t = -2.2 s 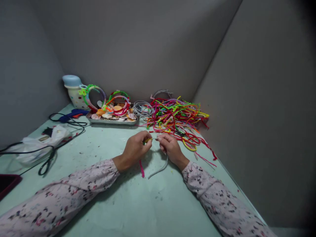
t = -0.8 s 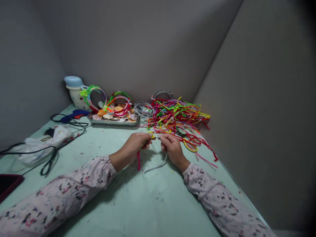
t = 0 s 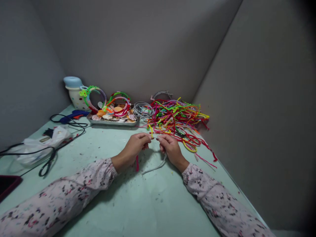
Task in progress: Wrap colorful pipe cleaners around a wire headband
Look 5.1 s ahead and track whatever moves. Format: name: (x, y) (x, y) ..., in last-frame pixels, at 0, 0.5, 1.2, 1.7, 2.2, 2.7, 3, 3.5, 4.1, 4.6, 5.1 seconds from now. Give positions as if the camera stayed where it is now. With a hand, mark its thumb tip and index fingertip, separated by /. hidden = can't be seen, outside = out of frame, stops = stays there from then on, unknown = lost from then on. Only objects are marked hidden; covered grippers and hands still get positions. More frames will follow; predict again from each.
yellow pipe cleaner: (151, 132) (153, 131) (155, 130) (156, 132) (155, 135) (157, 138) (157, 138) (157, 142) (157, 142) (157, 144) (157, 150)
left hand: (152, 139)/(152, 141) (152, 139)/(152, 141) (152, 139)/(152, 140) (151, 140)/(152, 142) (150, 142)/(152, 141) (149, 143)/(152, 144) (150, 143)/(152, 143) (149, 143)/(152, 143) (151, 139)/(151, 142) (153, 139)/(148, 147) (153, 141)/(148, 147)

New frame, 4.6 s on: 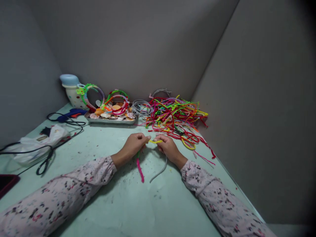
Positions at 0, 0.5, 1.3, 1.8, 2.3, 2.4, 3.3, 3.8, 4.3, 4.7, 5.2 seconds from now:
yellow pipe cleaner: (156, 142) (155, 148) (151, 149) (150, 149) (148, 141) (148, 141) (149, 139) (149, 139) (150, 136) (151, 135) (151, 134)
left hand: (151, 137)/(146, 145) (151, 139)/(146, 144) (151, 140)/(147, 144) (150, 142)/(148, 144) (150, 142)/(148, 143) (149, 142)/(148, 143) (150, 135)/(148, 141) (151, 132)/(153, 141) (150, 134)/(150, 142) (149, 135)/(149, 143) (150, 136)/(150, 141)

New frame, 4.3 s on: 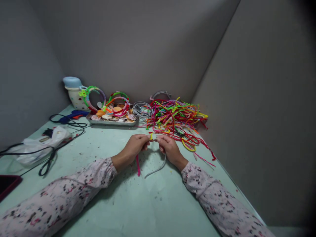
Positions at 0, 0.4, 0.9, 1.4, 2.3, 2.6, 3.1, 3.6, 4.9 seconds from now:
yellow pipe cleaner: (151, 138) (152, 136) (152, 135) (156, 134) (156, 137) (156, 136) (156, 139) (156, 139) (157, 142)
left hand: (151, 136)/(151, 144) (150, 136)/(150, 144) (151, 138)/(151, 142) (150, 139)/(151, 143) (149, 141)/(152, 143) (149, 141)/(152, 141) (149, 141)/(152, 142) (148, 143)/(152, 141) (153, 140)/(147, 147)

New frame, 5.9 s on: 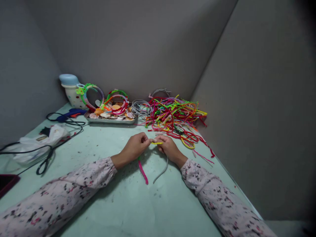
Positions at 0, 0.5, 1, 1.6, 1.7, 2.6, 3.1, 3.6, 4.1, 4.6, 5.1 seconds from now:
yellow pipe cleaner: (157, 144) (155, 145) (155, 146) (153, 146) (153, 146) (149, 143) (148, 138) stops
left hand: (152, 140)/(147, 144) (151, 140)/(147, 144) (150, 140)/(148, 143) (149, 140)/(148, 141) (149, 140)/(148, 141) (148, 141)/(148, 141) (147, 139)/(146, 139) (146, 139)/(145, 140) (147, 139)/(146, 138) (149, 132)/(148, 141) (150, 134)/(150, 140)

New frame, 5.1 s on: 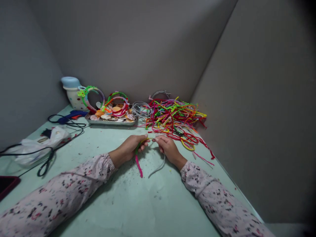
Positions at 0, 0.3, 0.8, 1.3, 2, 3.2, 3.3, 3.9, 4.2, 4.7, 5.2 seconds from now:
yellow pipe cleaner: (148, 140) (149, 138) (149, 135) (149, 133) (150, 134) (151, 139) (151, 139) (150, 138) (148, 141) (150, 143) (150, 146)
left hand: (150, 135)/(150, 141) (150, 136)/(150, 141) (149, 136)/(149, 140) (148, 137)/(149, 139) (148, 138)/(148, 139) (147, 141)/(149, 139) (146, 141)/(149, 139) (147, 136)/(149, 137) (149, 136)/(148, 143) (150, 139)/(148, 145) (151, 139)/(145, 146)

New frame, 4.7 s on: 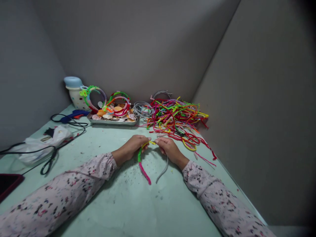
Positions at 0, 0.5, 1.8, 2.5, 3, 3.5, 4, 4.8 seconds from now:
yellow pipe cleaner: (152, 143) (152, 146) (150, 143) (153, 139) (153, 138) (153, 138) stops
right hand: (156, 141)/(155, 146) (156, 141)/(154, 146) (156, 140)/(153, 143) (159, 138)/(155, 137) (158, 140)/(154, 138) (158, 140)/(155, 138) (158, 138)/(156, 136) (159, 137)/(157, 137)

